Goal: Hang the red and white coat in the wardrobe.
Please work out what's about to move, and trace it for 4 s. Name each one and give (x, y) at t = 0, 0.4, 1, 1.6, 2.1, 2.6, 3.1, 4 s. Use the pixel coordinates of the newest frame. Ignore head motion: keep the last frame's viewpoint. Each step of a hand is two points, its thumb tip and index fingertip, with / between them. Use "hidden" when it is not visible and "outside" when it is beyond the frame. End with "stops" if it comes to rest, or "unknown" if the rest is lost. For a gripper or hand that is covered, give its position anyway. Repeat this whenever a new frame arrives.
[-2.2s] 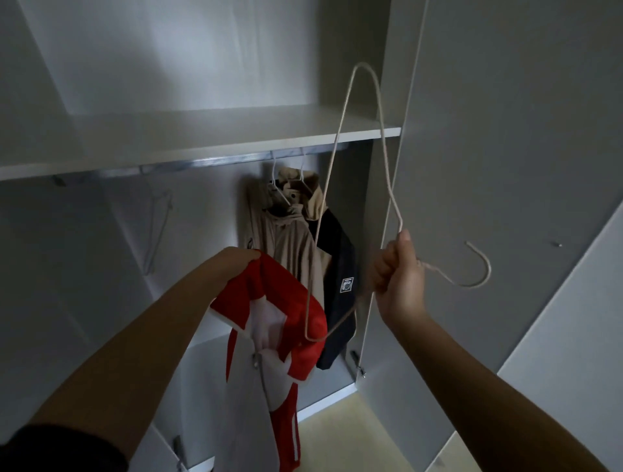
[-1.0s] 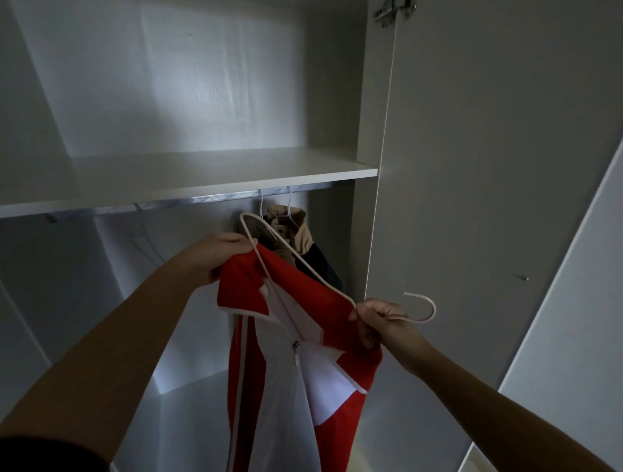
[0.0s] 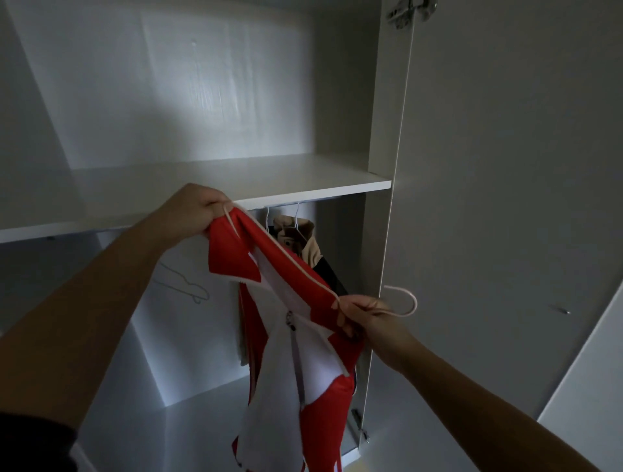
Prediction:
red and white jacket: (290, 346) (302, 362) (328, 364) (348, 351) (331, 358) (322, 353) (350, 393) (364, 385)
pale pink hanger: (331, 293) (341, 305) (363, 303) (394, 271) (408, 285) (395, 304) (411, 288) (402, 242)
left hand: (228, 206)/(232, 216) (248, 216)/(239, 228) (253, 228)/(252, 238) (260, 258)/(270, 256) (272, 233)/(287, 221) (264, 212)/(283, 220) (352, 268)/(336, 274) (317, 260)/(318, 253)
right hand: (342, 303)/(332, 310) (353, 314)/(347, 324) (371, 311)/(365, 321) (400, 271)/(407, 290) (406, 277)/(410, 300) (396, 299)/(410, 324) (368, 290)/(388, 315) (439, 250)/(420, 253)

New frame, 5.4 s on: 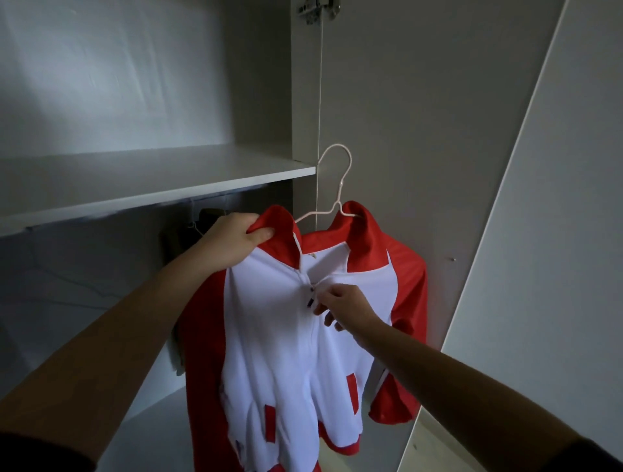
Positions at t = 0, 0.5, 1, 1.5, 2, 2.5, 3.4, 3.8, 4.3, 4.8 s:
red and white jacket: (297, 336) (282, 334) (284, 340) (257, 366) (250, 344) (228, 334) (185, 289) (183, 285) (187, 288) (173, 301)
pale pink hanger: (337, 206) (325, 206) (321, 205) (314, 252) (273, 242) (219, 261) (173, 224) (160, 219) (166, 229) (162, 225)
left hand: (274, 226)/(267, 240) (261, 225)/(251, 241) (254, 226)/(249, 241) (249, 253)/(244, 259) (201, 260)/(199, 268) (160, 265)/(169, 270) (155, 274)/(157, 274) (160, 267)/(161, 268) (159, 277)/(160, 283) (143, 287)/(142, 292)
right hand: (322, 296)/(316, 308) (297, 297)/(298, 310) (292, 296)/(290, 302) (297, 300)/(295, 305) (299, 262)/(301, 259) (236, 270)/(243, 279) (177, 239)/(174, 240) (165, 234)/(164, 238) (173, 240)/(174, 242) (158, 273)/(147, 270)

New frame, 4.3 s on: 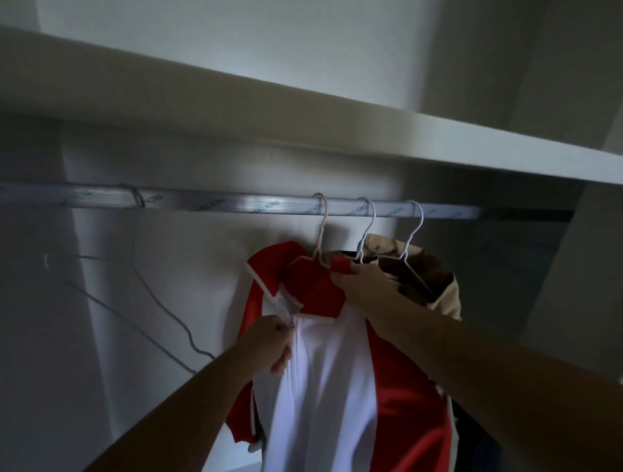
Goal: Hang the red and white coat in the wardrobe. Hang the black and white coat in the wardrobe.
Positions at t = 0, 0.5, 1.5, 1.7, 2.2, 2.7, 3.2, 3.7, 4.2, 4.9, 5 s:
red and white jacket: (336, 375) (307, 396) (309, 393) (315, 391) (320, 368) (322, 369) (330, 374) (330, 391) (349, 392) stops
left hand: (287, 330)/(289, 344) (261, 342)/(260, 354) (277, 359)/(267, 364) (280, 370)/(270, 377) (286, 262)/(253, 259) (338, 291)/(324, 283) (309, 262)/(303, 275) (311, 292)/(320, 269) outside unknown
right hand: (330, 274)/(328, 278) (293, 326)/(276, 315) (286, 274)/(293, 285) (289, 269)/(294, 274) (331, 266)/(335, 264) (345, 262)/(332, 262) (346, 313)/(338, 311) (390, 369)/(369, 332) outside unknown

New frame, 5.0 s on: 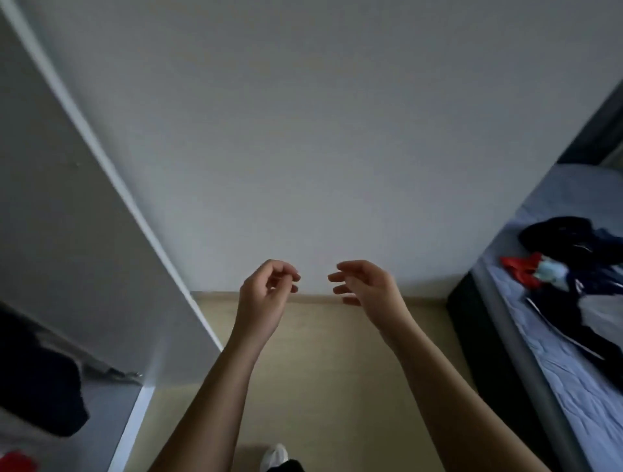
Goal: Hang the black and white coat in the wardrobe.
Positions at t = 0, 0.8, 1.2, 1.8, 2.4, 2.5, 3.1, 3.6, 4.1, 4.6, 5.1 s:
black and white jacket: (596, 316) (596, 316) (596, 316) (596, 316) (616, 335) (614, 337) (602, 358) (605, 360) (619, 372) (612, 377) (588, 379)
left hand: (287, 278)/(298, 277) (571, 230)/(582, 230) outside (587, 290)/(592, 290) (563, 327)/(564, 327) (569, 333)/(568, 333) (589, 335)/(585, 325) (601, 336)/(603, 335) (610, 356)/(622, 362) (595, 355)/(592, 356) (585, 356)/(603, 345)
right hand: (348, 277)/(337, 268) outside outside outside (620, 371)/(612, 370) (616, 380)/(609, 382) (621, 390)/outside outside outside outside outside

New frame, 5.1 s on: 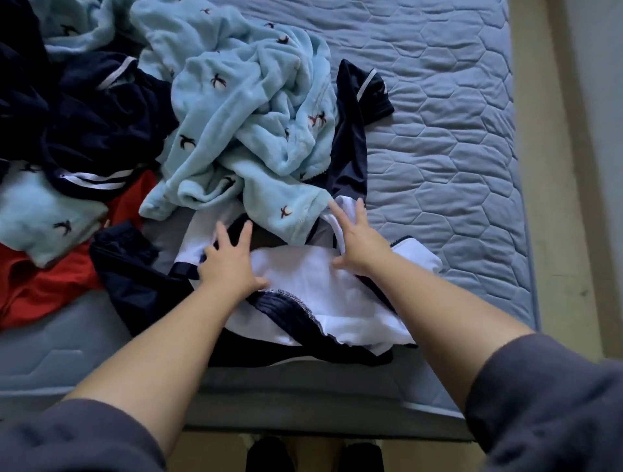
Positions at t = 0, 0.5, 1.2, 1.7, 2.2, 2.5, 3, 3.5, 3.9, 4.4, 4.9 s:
black and white jacket: (302, 287) (336, 320) (358, 150) (342, 229) (333, 221) (333, 216) (331, 213) (335, 215) (350, 215) (361, 218) (341, 225)
left hand: (264, 283)/(244, 227) (256, 287)/(253, 286) (134, 196)/(135, 165) (237, 277)/(232, 253) (291, 363)/(299, 375) (238, 327)/(266, 336) (257, 322)/(249, 290) (301, 372)/(309, 371) (259, 365)/(285, 328) outside/(301, 434) outside
right hand: (337, 263)/(328, 205) (414, 282)/(407, 271) (584, 202)/(559, 187) (493, 257)/(488, 240) (419, 363)/(416, 349) (405, 372)/(412, 367) (391, 352)/(392, 355) (401, 356)/(401, 348) (404, 362)/(401, 361) (345, 427)/(328, 408) (329, 418)/(361, 401)

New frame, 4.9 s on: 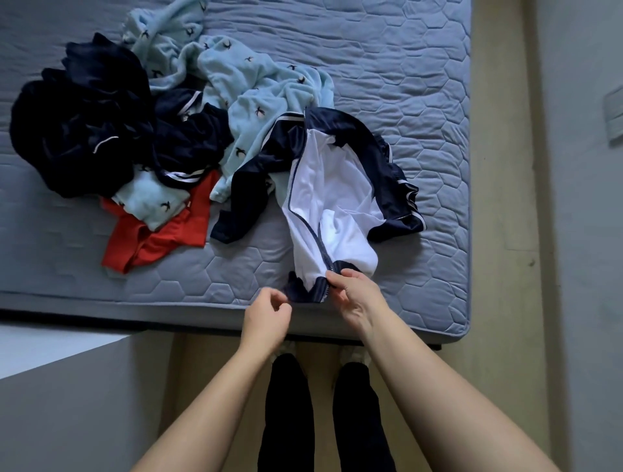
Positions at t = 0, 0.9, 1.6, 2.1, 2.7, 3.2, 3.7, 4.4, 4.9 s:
black and white jacket: (329, 200) (334, 200) (334, 195) (336, 196) (334, 195) (332, 201) (331, 195) (333, 199) (342, 185)
left hand: (284, 305)/(290, 302) (324, 278)/(318, 282) (331, 265)/(326, 268) (338, 275)/(334, 271) (324, 285)/(322, 292) (307, 308)/(312, 302) (321, 267)/(311, 251) (323, 246)/(317, 241) (346, 208)/(335, 219)
right hand: (324, 277)/(337, 271) (349, 269)/(347, 265) (342, 279)/(352, 270) (349, 275)/(353, 269) (347, 281)/(350, 288) (346, 252)/(349, 245) (337, 237)/(334, 239) (349, 200)/(352, 196) (362, 186)/(364, 182)

